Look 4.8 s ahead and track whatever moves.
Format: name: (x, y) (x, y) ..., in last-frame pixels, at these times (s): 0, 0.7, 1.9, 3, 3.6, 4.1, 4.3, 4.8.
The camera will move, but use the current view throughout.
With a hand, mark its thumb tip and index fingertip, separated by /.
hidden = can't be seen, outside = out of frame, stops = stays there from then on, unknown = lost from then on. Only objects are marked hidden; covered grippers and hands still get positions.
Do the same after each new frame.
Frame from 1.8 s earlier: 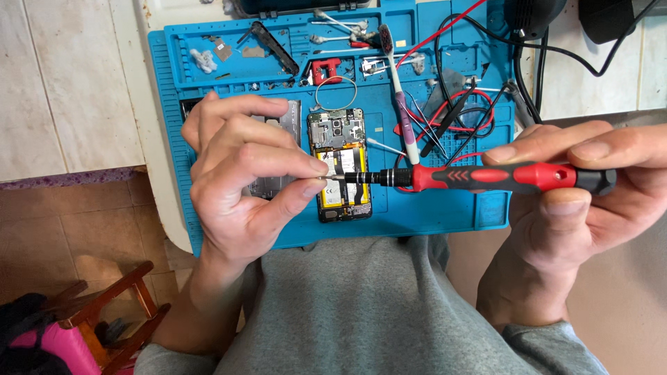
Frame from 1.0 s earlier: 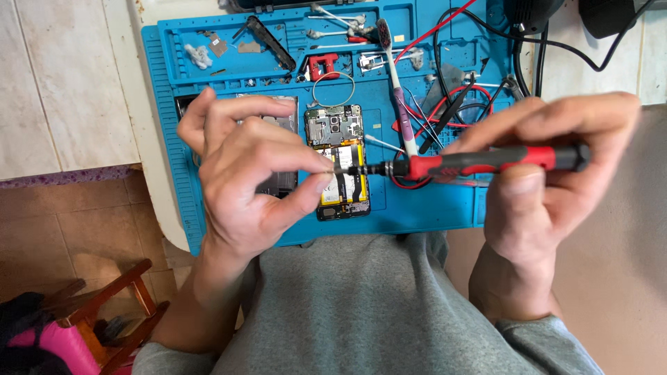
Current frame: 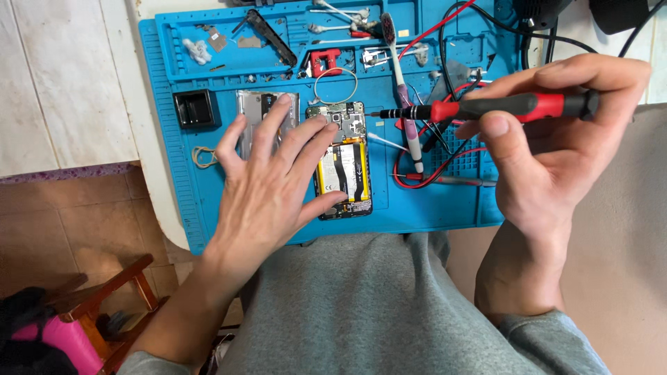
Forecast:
red and black screwdriver: (482, 108) (473, 89) (448, 82) (423, 61) (405, 56) (399, 51) (394, 58) (391, 62)
left hand: (349, 196)/(332, 124) (351, 203)/(333, 130) (359, 197)/(344, 125) (369, 207)/(348, 121) (360, 203)/(346, 122) (369, 209)/(346, 119) (364, 208)/(347, 122) (359, 202)/(347, 121)
right hand: (492, 113)/(557, 81) (474, 96)/(539, 54) (439, 86)/(507, 37) (420, 67)/(483, 1) (404, 65)/outside (403, 60)/outside (401, 68)/(434, 0) (391, 72)/(422, 5)

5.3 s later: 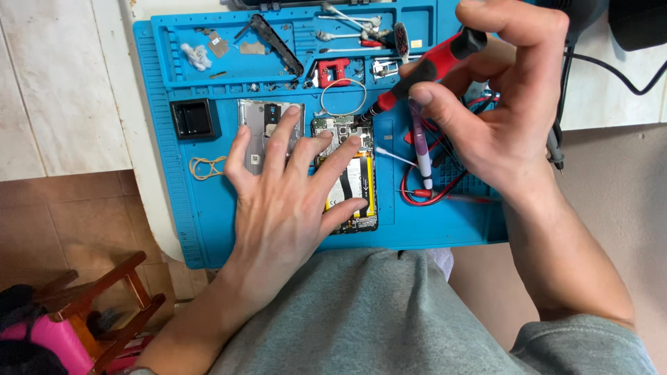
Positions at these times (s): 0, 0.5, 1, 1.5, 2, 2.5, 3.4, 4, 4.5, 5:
red and black screwdriver: (419, 76) (409, 77) (413, 75) (434, 80) (426, 89) (422, 94) (417, 100) (416, 109) (421, 107) (434, 106)
left hand: (367, 204)/(355, 138) (358, 200)/(354, 138) (359, 199)/(355, 139) (357, 162)/(337, 151) (356, 152)/(339, 156) (347, 149)/(341, 155) (348, 147)/(337, 159) (346, 148)/(328, 164) (342, 149)/(328, 164) (339, 152)/(329, 152)
right hand: (417, 82)/(475, 13) (407, 84)/(464, 21) (407, 83)/(467, 27) (446, 77)/(511, 25) (434, 90)/(493, 44) (430, 95)/(489, 47) (424, 102)/(475, 54) (428, 108)/(475, 64) (437, 105)/(487, 62) (453, 101)/(501, 64)

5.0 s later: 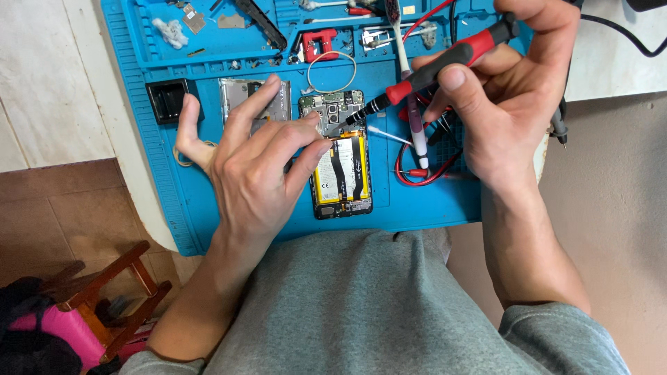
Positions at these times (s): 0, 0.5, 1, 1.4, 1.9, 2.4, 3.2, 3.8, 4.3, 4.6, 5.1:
red and black screwdriver: (427, 76) (457, 65) (490, 114) (495, 130) (495, 141) (486, 142) (521, 90) (466, 49) (404, 58) (391, 59) (377, 60)
left hand: (328, 131)/(317, 131) (294, 148)/(292, 161) (326, 164)/(326, 164) (327, 170)/(333, 170) (328, 159)/(335, 169) (332, 164)/(337, 165) (347, 182)/(326, 116) (324, 174)/(326, 120) (311, 159)/(323, 122) stops
right hand: (449, 69)/(502, 23) (484, 60)/(551, 4) (528, 115)/(610, 39) (521, 140)/(621, 59) (511, 154)/(619, 86) (503, 159)/(600, 92) (570, 96)/(540, 69) (459, 56)/(469, 44) (404, 71)/(474, 1) (394, 67)/outside (380, 71)/(416, 4)

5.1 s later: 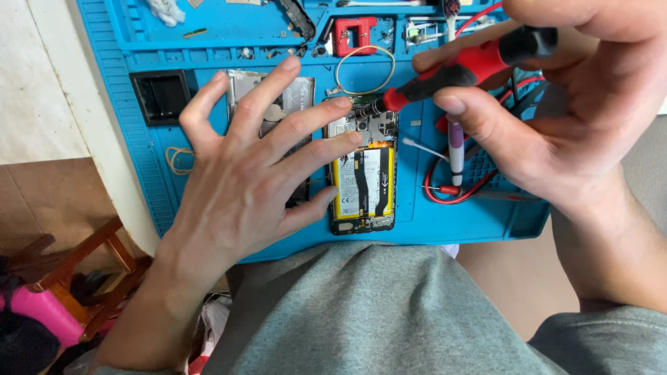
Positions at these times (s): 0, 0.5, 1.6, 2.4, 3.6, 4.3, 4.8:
red and black screwdriver: (448, 76) (443, 79) (373, 133) (379, 136) (380, 126) (382, 131) (401, 94)
left hand: (338, 175)/(357, 133) (340, 174)/(357, 133) (333, 178)/(357, 141) (332, 178)/(356, 142) (333, 186)/(360, 140) (336, 184)/(353, 147) (336, 182)/(353, 147)
right hand: (445, 87)/(526, 12) (441, 89)/(512, 22) (391, 161)/(386, 143) (397, 149)/(394, 141) (371, 166)/(392, 114) (377, 139)/(387, 133) (386, 111)/(438, 80)

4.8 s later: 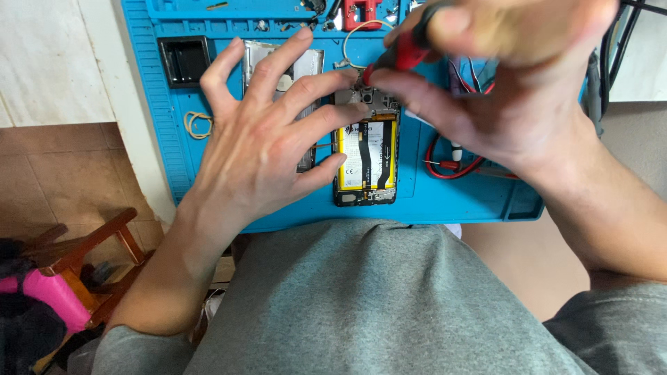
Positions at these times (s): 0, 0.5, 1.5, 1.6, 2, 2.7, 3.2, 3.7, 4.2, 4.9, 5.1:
red and black screwdriver: (401, 50) (559, 36) (555, 54) (544, 89) (417, 192) (274, 167) (280, 154) (297, 148) (318, 152) (317, 163) (310, 149)
purple and white toothbrush: (455, 78) (455, 78) (455, 78) (455, 78) (455, 78) (455, 78) (457, 62) (460, 71) (478, 55) stops
white cotton swab: (419, 118) (419, 118) (419, 118) (419, 118) (419, 118) (419, 118) (439, 110) (436, 110) (441, 112) (443, 106) (443, 106)
left hand: (341, 147)/(358, 111) (342, 155)/(348, 88) (289, 119)/(268, 134) (288, 141)/(257, 166) (377, 223)/(343, 194) (283, 176)/(283, 184) (297, 166)/(290, 168) (319, 131)/(324, 118) (329, 137)/(343, 116) (326, 147)/(341, 120) (320, 141)/(328, 111)
right hand: (388, 71)/(435, 31) (616, 42)/(630, 7) (575, 68)/(598, 94) (598, 91)/(619, 126) (437, 234)/(573, 218) (445, 125)/(469, 111) (475, 127)/(469, 111) (446, 138)/(467, 128) (448, 139)/(464, 122) stops

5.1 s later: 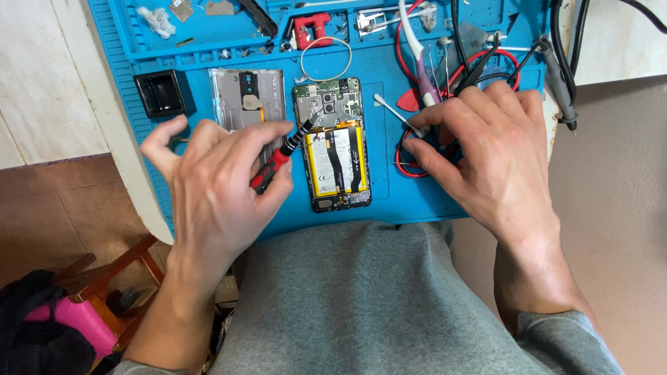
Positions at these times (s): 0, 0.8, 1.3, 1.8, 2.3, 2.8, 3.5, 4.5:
red and black screwdriver: (274, 161) (272, 154) (267, 155) (269, 155) (277, 156) (284, 158) (281, 157) (302, 193)
left hand: (284, 153)/(287, 125) (281, 148)/(289, 123) (273, 152)/(275, 130) (275, 149)/(282, 127) (282, 146)/(289, 133) (276, 144)/(296, 126) (287, 142)/(296, 127) (309, 210)/(337, 194)
right hand: (405, 140)/(419, 122) (368, 152)/(372, 129) (330, 141)/(313, 124) (339, 135)/(335, 115) (387, 138)/(392, 129) (379, 150)/(390, 142) (383, 148)/(395, 142) (411, 200)/(416, 181)

